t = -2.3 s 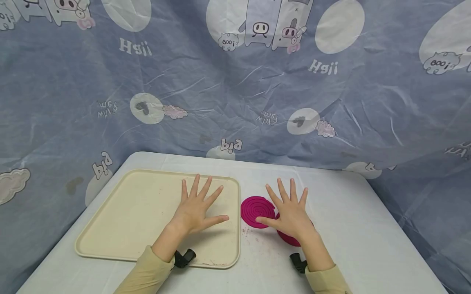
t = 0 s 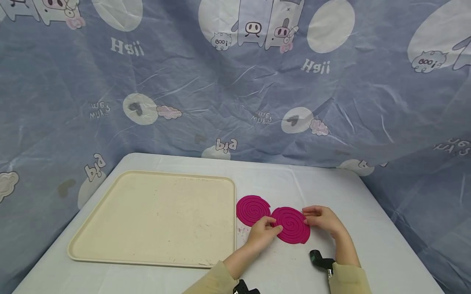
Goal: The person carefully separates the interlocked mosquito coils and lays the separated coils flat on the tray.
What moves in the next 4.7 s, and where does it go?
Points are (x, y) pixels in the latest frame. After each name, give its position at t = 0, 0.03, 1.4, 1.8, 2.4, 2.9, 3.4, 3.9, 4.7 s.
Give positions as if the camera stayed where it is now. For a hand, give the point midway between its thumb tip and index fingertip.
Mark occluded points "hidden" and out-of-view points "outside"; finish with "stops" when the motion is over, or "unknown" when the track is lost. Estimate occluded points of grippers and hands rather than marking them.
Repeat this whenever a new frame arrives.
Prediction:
magenta spiral mosquito coil: (291, 225) (291, 225) (292, 221) (281, 207) (250, 191) (241, 192) stops
magenta spiral mosquito coil: (291, 225) (291, 225) (292, 222) (281, 208) (250, 192) (242, 193) stops
left hand: (285, 226) (285, 225) (280, 218) (269, 204) (236, 188) (230, 187) (234, 189) (243, 189) (244, 192)
right hand: (309, 216) (309, 217) (309, 209) (299, 197) (272, 188) (266, 189) (266, 187) (257, 186) (250, 191)

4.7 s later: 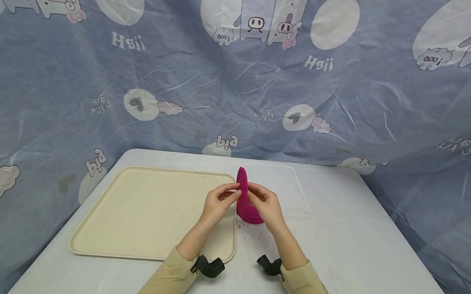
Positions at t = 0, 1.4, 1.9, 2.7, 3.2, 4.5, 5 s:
magenta spiral mosquito coil: (242, 189) (243, 191) (243, 198) (242, 197) (240, 194) (229, 191) (224, 204)
magenta spiral mosquito coil: (244, 189) (243, 192) (244, 198) (247, 200) (248, 200) (255, 196) (253, 211)
left hand: (245, 189) (245, 191) (246, 194) (245, 196) (243, 192) (222, 182) (225, 197)
right hand: (251, 188) (250, 190) (251, 193) (252, 193) (254, 187) (266, 186) (268, 195)

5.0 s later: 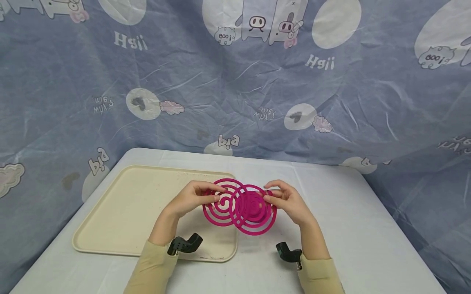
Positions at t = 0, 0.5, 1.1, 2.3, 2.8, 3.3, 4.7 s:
magenta spiral mosquito coil: (225, 203) (225, 204) (235, 187) (229, 214) (225, 220) (228, 212) (233, 209)
magenta spiral mosquito coil: (254, 209) (254, 211) (248, 190) (257, 219) (257, 225) (257, 217) (259, 208)
left hand: (227, 196) (228, 197) (232, 181) (234, 207) (233, 213) (235, 204) (238, 202)
right hand: (269, 194) (265, 201) (267, 185) (266, 208) (266, 213) (267, 206) (269, 201)

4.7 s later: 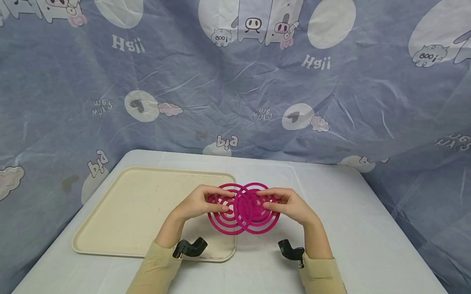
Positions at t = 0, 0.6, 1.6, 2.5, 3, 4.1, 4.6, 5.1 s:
magenta spiral mosquito coil: (230, 208) (228, 188) (230, 189) (229, 190) (228, 178) (208, 176) (186, 175) (182, 175)
magenta spiral mosquito coil: (257, 207) (259, 187) (260, 186) (255, 190) (261, 176) (259, 176) (236, 181) (222, 187)
left hand: (236, 202) (231, 185) (230, 182) (232, 184) (225, 173) (203, 171) (179, 169) (176, 169)
right hand: (267, 200) (271, 182) (271, 181) (266, 183) (276, 173) (276, 177) (252, 177) (242, 180)

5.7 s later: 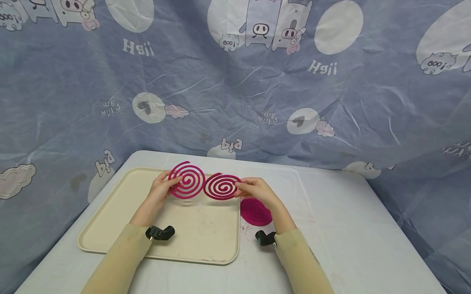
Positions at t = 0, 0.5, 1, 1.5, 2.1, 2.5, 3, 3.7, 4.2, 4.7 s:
left hand: (184, 174) (186, 181) (184, 181) (187, 177) (227, 177) (255, 186) (265, 192) (268, 194) stops
right hand: (240, 186) (240, 188) (242, 187) (247, 183) (270, 184) (277, 192) (279, 194) stops

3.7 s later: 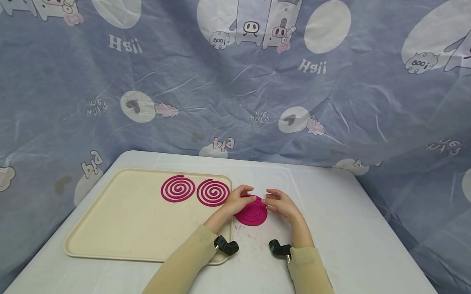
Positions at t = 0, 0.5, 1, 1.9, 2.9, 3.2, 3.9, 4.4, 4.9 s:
interlocked pair of magenta mosquito coils: (251, 210) (253, 213) (252, 214) (245, 200) (234, 188) (238, 187) (236, 187) (236, 187) (238, 190)
left hand: (260, 193) (260, 193) (259, 194) (240, 188) (237, 184) (241, 187) stops
right hand: (270, 195) (270, 196) (270, 195) (261, 191) (245, 182) (247, 186) (243, 187) stops

